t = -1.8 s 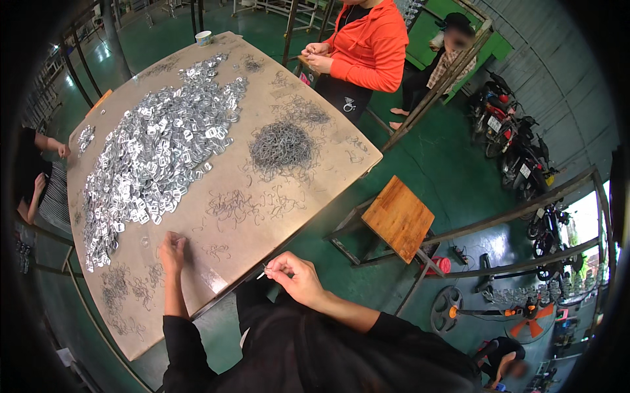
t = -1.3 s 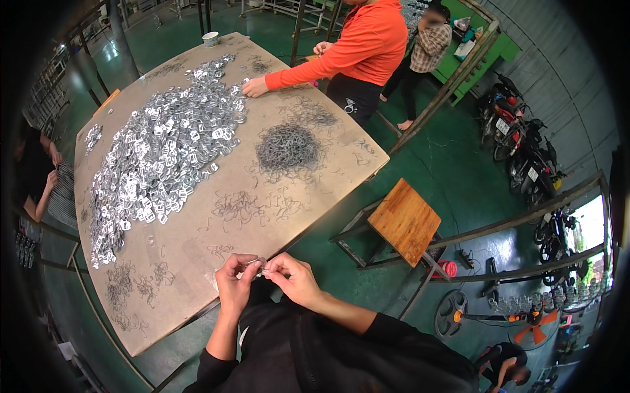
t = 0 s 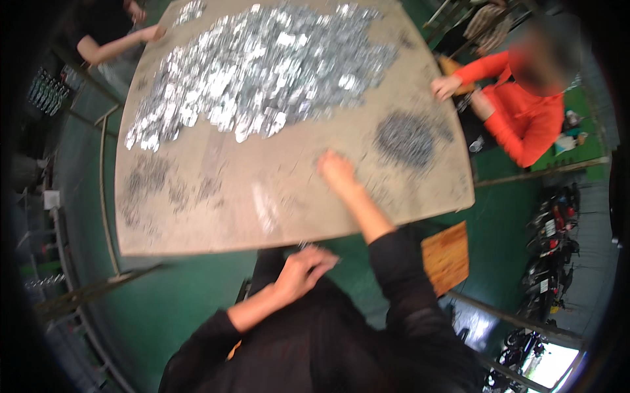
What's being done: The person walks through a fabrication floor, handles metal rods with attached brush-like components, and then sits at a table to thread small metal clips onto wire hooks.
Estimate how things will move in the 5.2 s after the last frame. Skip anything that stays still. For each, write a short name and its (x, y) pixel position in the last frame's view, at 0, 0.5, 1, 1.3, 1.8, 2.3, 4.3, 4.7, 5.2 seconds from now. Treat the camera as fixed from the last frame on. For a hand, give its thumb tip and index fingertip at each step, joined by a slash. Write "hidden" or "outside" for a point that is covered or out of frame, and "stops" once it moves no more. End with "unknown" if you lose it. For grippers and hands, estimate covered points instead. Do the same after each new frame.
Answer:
chain of metal clips and wire hooks: (317, 253) (326, 260) (334, 259) (336, 262) (338, 262) (332, 260) (348, 245) (357, 248) (359, 255)
left hand: (329, 266)/(335, 259) (330, 263)/(333, 258) (336, 263)/(340, 256) (337, 264)/(341, 258) (338, 265)/(342, 257) (336, 265)/(340, 257) (293, 118)/(294, 109) (339, 197)/(341, 191) (358, 257)/(367, 249)
right hand: (323, 168)/(324, 166) (344, 184)/(341, 181) (358, 216)/(358, 217) (361, 232)/(360, 233) (358, 239)/(356, 240) (355, 262)/(356, 262) (363, 259)/(367, 259) (368, 258)/(371, 258) (358, 262)/(362, 260)

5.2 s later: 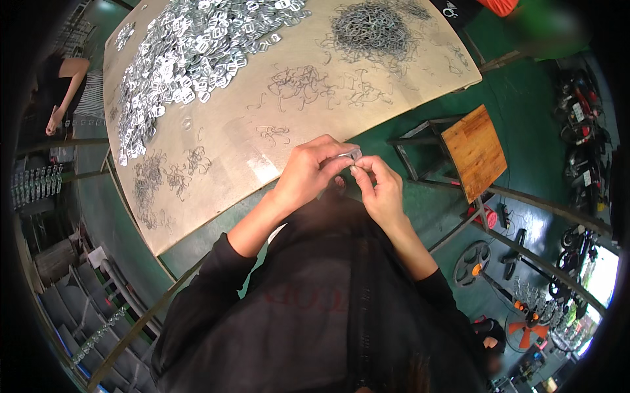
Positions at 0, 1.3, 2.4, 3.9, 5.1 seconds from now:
chain of metal clips and wire hooks: (350, 160) (324, 167) (348, 165) (359, 157) (317, 155)
left hand: (347, 161)/(354, 149) (325, 170)/(328, 162) (345, 172)/(348, 159) (356, 154)/(364, 141) (338, 179)/(343, 163)
right hand: (355, 169)/(359, 165) (326, 98)/(331, 90) (364, 163)/(375, 154) (367, 165)/(377, 160) (307, 75)/(307, 73)

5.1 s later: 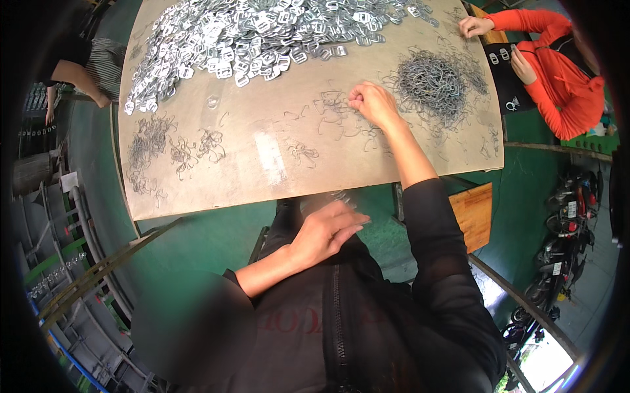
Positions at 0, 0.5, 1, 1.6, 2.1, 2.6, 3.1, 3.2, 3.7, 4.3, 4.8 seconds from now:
chain of metal clips and wire hooks: (344, 199) (336, 200) (331, 202) (336, 203) (343, 207) (398, 235) (409, 285) (417, 305) (408, 390) outside outside
left hand: (355, 229)/(366, 218) (351, 233)/(360, 223) (349, 235)/(358, 227) (351, 238)/(361, 228) (369, 243)/(382, 233) (403, 252)/(419, 246) (435, 304)/(447, 308) (441, 321)/(451, 326) outside outside unknown
right hand: (356, 102)/(356, 100) (370, 97)/(367, 94) (320, 137)/(322, 131) (351, 108)/(352, 109) (378, 96)/(381, 95) (436, 269)/(446, 269) (448, 325)/(444, 333) (450, 342)/(445, 349) outside outside outside

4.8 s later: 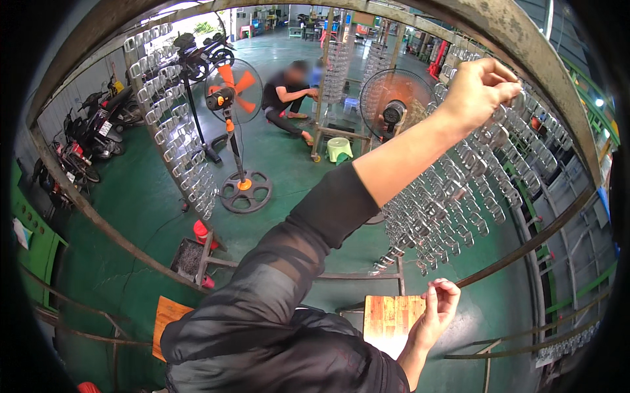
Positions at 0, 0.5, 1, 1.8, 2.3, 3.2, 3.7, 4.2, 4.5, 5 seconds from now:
chain of metal clips and wire hooks: (443, 192) (458, 184) (457, 181) (454, 176) (448, 212) hidden hidden hidden hidden hidden
left hand: (519, 91)/(517, 86) (530, 82)/(532, 73) (522, 81)/(520, 78) (499, 82)/(494, 78) (433, 146)/(436, 142) outside outside outside outside outside
right hand: (430, 289)/(441, 284) (431, 299)/(440, 296) (429, 297)/(440, 294) (435, 285)/(442, 283) (387, 285)/(388, 282) outside outside outside outside outside

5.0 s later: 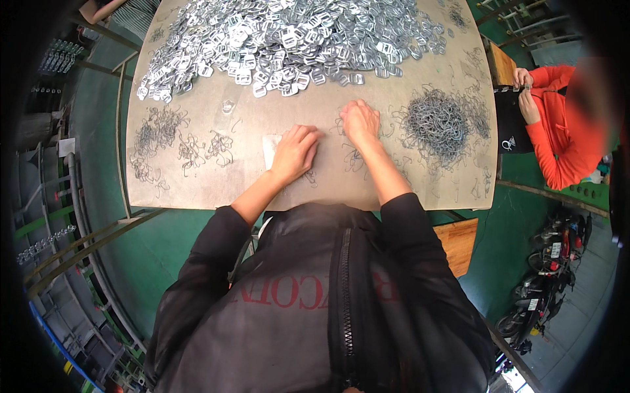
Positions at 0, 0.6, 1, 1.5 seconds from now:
silver metal clip: hidden hidden (344, 94) (365, 97)
thin wire hook: hidden (371, 116) (367, 103) (378, 93)
left hand: (316, 145)/(322, 134) (342, 86)/(344, 75) (335, 92)/(337, 91) (348, 107)/(349, 98)
right hand: (345, 115)/(348, 112) (369, 115)/(372, 111) (367, 103)/(372, 98) (379, 96)/(386, 95)

